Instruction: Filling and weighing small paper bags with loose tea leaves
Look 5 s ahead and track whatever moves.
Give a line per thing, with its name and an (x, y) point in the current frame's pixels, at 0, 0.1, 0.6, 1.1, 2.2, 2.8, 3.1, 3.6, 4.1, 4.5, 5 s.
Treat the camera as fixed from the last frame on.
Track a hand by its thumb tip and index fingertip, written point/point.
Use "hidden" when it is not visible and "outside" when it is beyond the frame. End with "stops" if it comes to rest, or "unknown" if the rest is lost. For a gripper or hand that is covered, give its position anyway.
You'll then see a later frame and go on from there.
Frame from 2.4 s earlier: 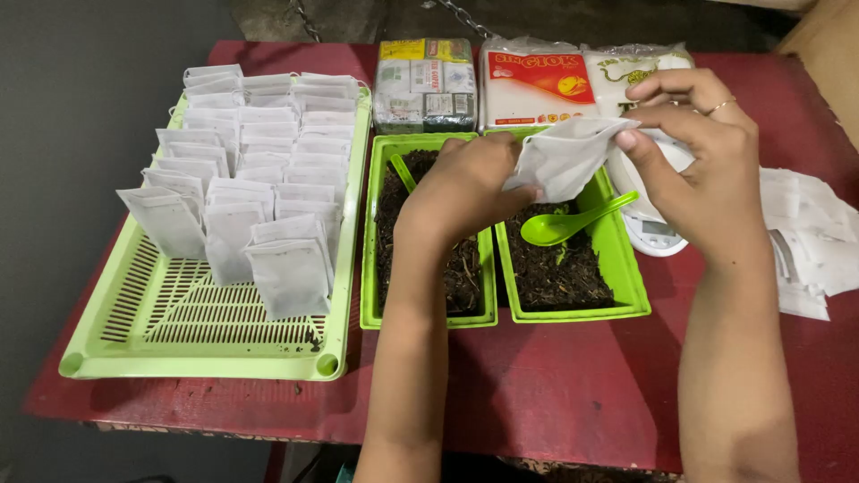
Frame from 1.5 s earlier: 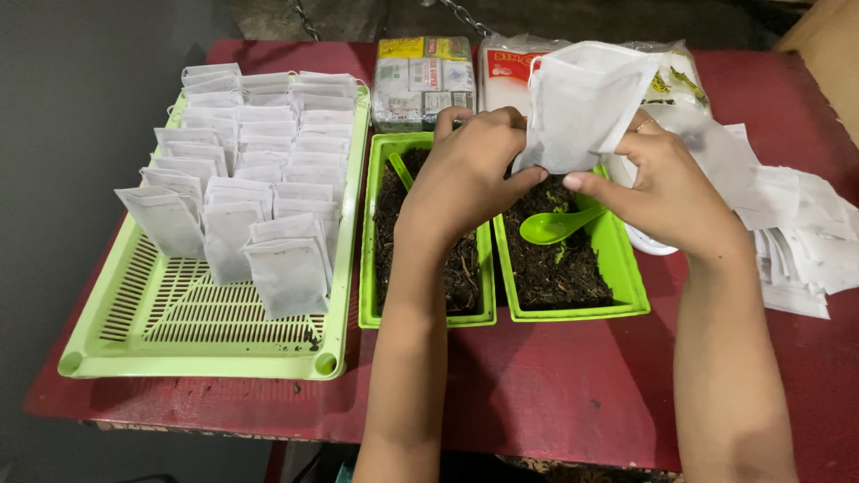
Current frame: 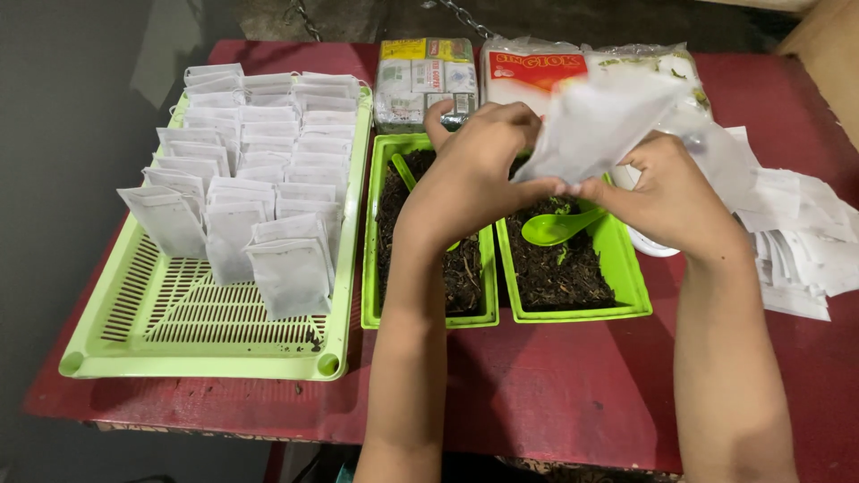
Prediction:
white paper tea bag: (601, 127) (605, 138) (617, 146) (611, 152) (608, 132) (599, 129) (602, 122) (590, 128) (586, 169) (585, 174) (576, 174)
left hand: (566, 193)/(528, 169) (559, 199)/(540, 171) (565, 207)/(536, 184) (578, 207)/(559, 194) (575, 168)/(547, 184) (564, 163)/(530, 172) (565, 147)/(555, 161) (581, 180)/(569, 156) (565, 195)/(541, 165) (583, 154)/(569, 141) (562, 145)/(564, 139)
right hand: (573, 184)/(571, 185) (575, 181)/(566, 161) (577, 167)/(583, 159) (574, 179)/(577, 130) (587, 155)/(588, 151) (587, 158)/(596, 180) (586, 154)/(661, 184) (586, 156)/(588, 142) (598, 151)/(597, 133) (585, 156)/(601, 145) (623, 138)/(590, 123)

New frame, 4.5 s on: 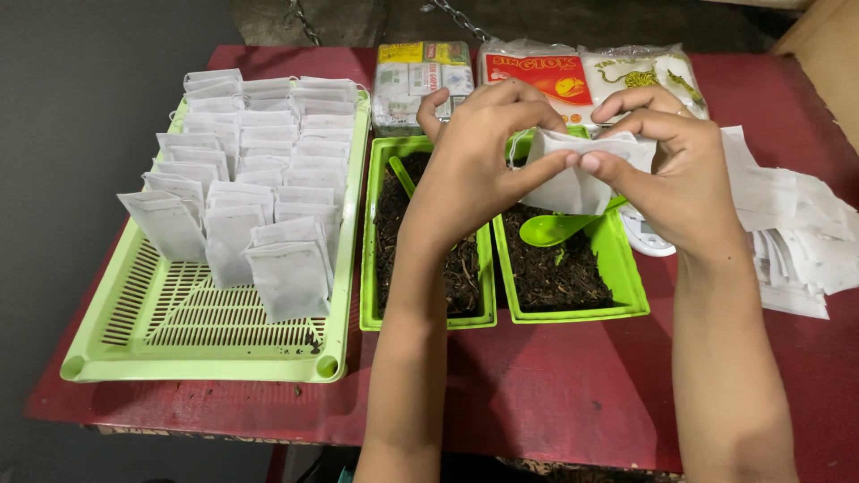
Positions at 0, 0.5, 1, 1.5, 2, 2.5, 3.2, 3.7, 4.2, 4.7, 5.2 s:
white paper tea bag: (580, 174) (571, 174) (567, 178) (567, 183) (563, 165) (570, 181) (581, 154) (568, 157) stops
green plastic spoon: (569, 225) (569, 225) (569, 225) (569, 225) (569, 225) (569, 225) (569, 225) (570, 223) (559, 209) hidden hidden
left hand: (576, 154)/(563, 141) (557, 146)/(558, 140) (576, 151)/(548, 111) (577, 157)/(567, 160) (556, 136)/(547, 136) (581, 154)/(545, 144) (556, 215)/(532, 193) (540, 211)/(511, 190) (535, 209)/(507, 186) stops
right hand: (580, 156)/(595, 145) (616, 138)/(584, 123) (589, 145)/(595, 137) (583, 151)/(584, 141) (603, 145)/(604, 126) (601, 138)/(605, 135) (632, 132)/(626, 114) (604, 211)/(626, 198) (609, 195)/(595, 168) (595, 165)/(601, 152) (598, 195)/(579, 145)

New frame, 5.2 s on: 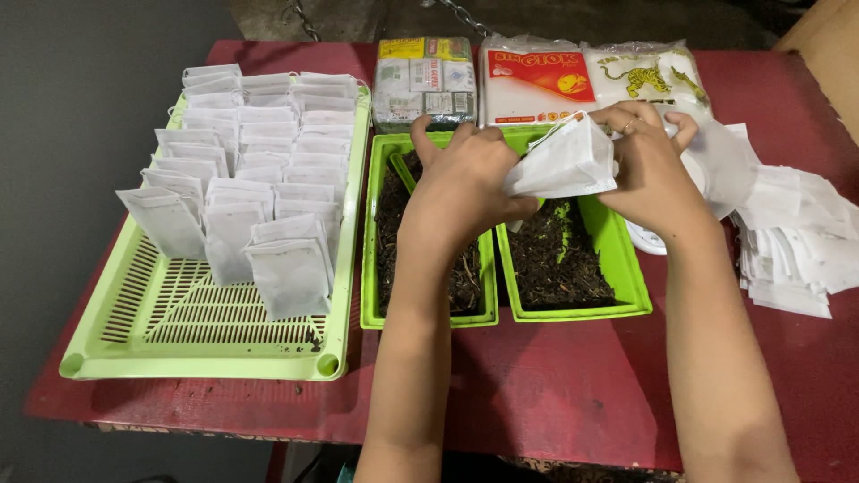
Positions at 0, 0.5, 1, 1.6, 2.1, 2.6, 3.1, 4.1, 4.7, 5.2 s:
white paper tea bag: (566, 160) (560, 163) (537, 172) (543, 175) (555, 169) (534, 159) (539, 163) (563, 150) (590, 140) (623, 105)
green plastic spoon: hidden hidden (600, 171) (651, 129) (635, 121) (672, 91) (587, 217) (573, 227) stops
left hand: (532, 211)/(508, 182) (529, 212)/(507, 195) (490, 220)/(483, 222) (502, 222)/(492, 227) (547, 216)/(506, 208) (517, 198)/(484, 201) (516, 205)/(489, 202) (546, 189)/(510, 188) (559, 194)/(552, 178) (579, 187)/(555, 174)
right hand: (601, 193)/(582, 143) (604, 169)/(595, 169) (644, 122)/(650, 118) (764, 73)/(749, 88) (732, 112)/(722, 104) (792, 67)/(761, 77) (618, 176)/(630, 189) (581, 202)/(614, 201) (616, 141)/(608, 143) (636, 128)/(645, 115)

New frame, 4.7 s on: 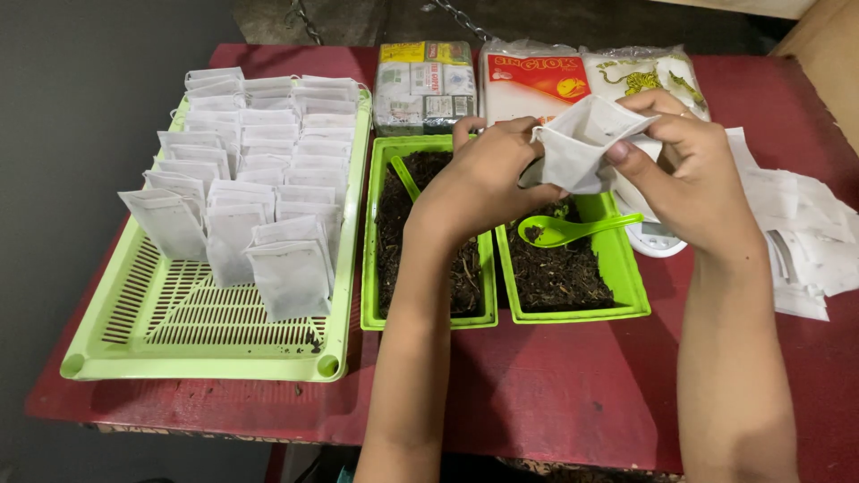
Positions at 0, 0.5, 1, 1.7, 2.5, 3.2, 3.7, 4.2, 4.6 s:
white paper tea bag: (588, 144) (621, 110) (585, 128) (593, 123) (629, 104) (616, 98) (597, 112) (608, 123) (586, 129)
left hand: (558, 197)/(551, 181) (577, 190)/(554, 177) (585, 197)/(576, 126) (567, 184)/(552, 166) (575, 163)/(562, 159) (569, 163)/(556, 162) (568, 155)/(544, 163) (573, 189)/(551, 173) (566, 197)/(520, 172)
right hand: (613, 144)/(605, 146) (633, 132)/(642, 119) (596, 143)/(597, 132) (624, 127)/(610, 121) (579, 170)/(584, 141) (584, 164)/(580, 141) (573, 164)/(565, 153) (584, 173)/(610, 195) (591, 154)/(584, 146)

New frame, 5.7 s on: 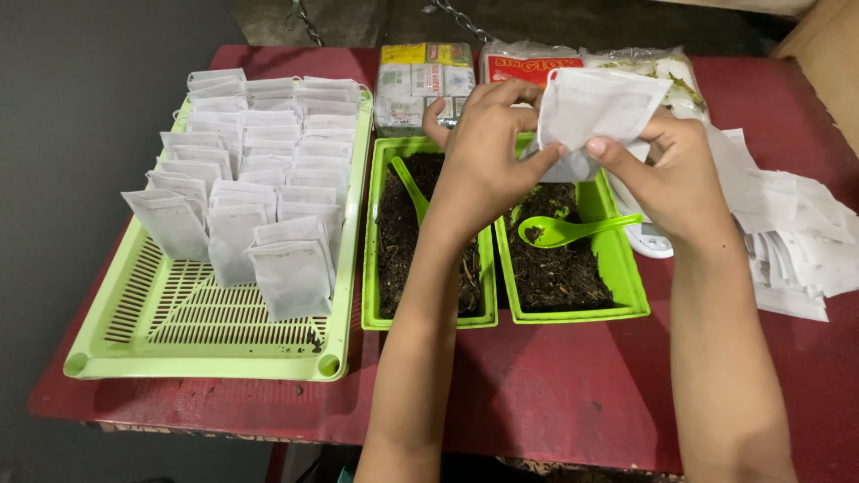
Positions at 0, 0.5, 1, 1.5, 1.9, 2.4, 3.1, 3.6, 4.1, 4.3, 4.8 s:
white paper tea bag: (595, 121) (562, 129) (560, 131) (615, 109) (711, 97) (713, 120) (693, 120) stops
left hand: (561, 148)/(546, 147) (524, 132)/(516, 139) (519, 134)/(512, 140) (566, 111)/(566, 110) (656, 102)/(659, 111) (670, 116)/(671, 119) (653, 107)/(644, 96) (658, 102)/(646, 92) (675, 101)/(651, 100) (673, 105)/(655, 103) (678, 105)/(668, 103)
right hand: (588, 141)/(583, 132) (589, 135)/(590, 145) (589, 138)/(597, 133) (647, 119)/(654, 110) (727, 110)/(737, 109) (743, 131)/(748, 123) (766, 137)/(761, 130) (767, 128)/(763, 120) (740, 123)/(733, 116) stops

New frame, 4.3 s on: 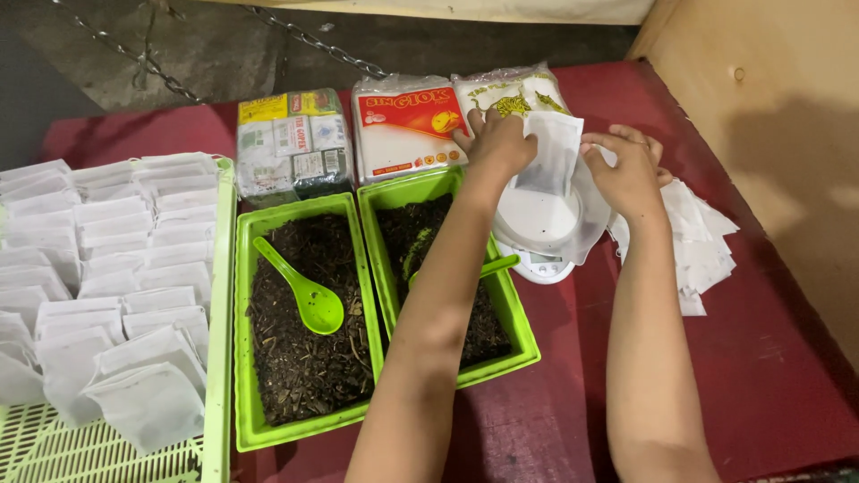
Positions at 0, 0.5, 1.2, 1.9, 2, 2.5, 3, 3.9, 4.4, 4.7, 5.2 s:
white paper tea bag: (550, 153) (551, 153) (564, 153) (355, 130) (306, 142) (40, 273) outside outside (2, 382) stops
left hand: (532, 136)/(518, 133) (536, 136)/(530, 132) (527, 149)/(523, 146) (301, 137)/(306, 130) (243, 156)/(247, 143) outside outside outside outside (88, 265)/(98, 246) (462, 163)/(469, 155)
right hand: (588, 151)/(584, 140) (590, 151)/(586, 142) (593, 155)/(601, 149) (385, 138)/(394, 137) (333, 153)/(340, 154) (51, 289)/(67, 278) outside (5, 403)/outside (45, 343)/(38, 340) (154, 263)/(155, 259) (480, 167)/(472, 162)

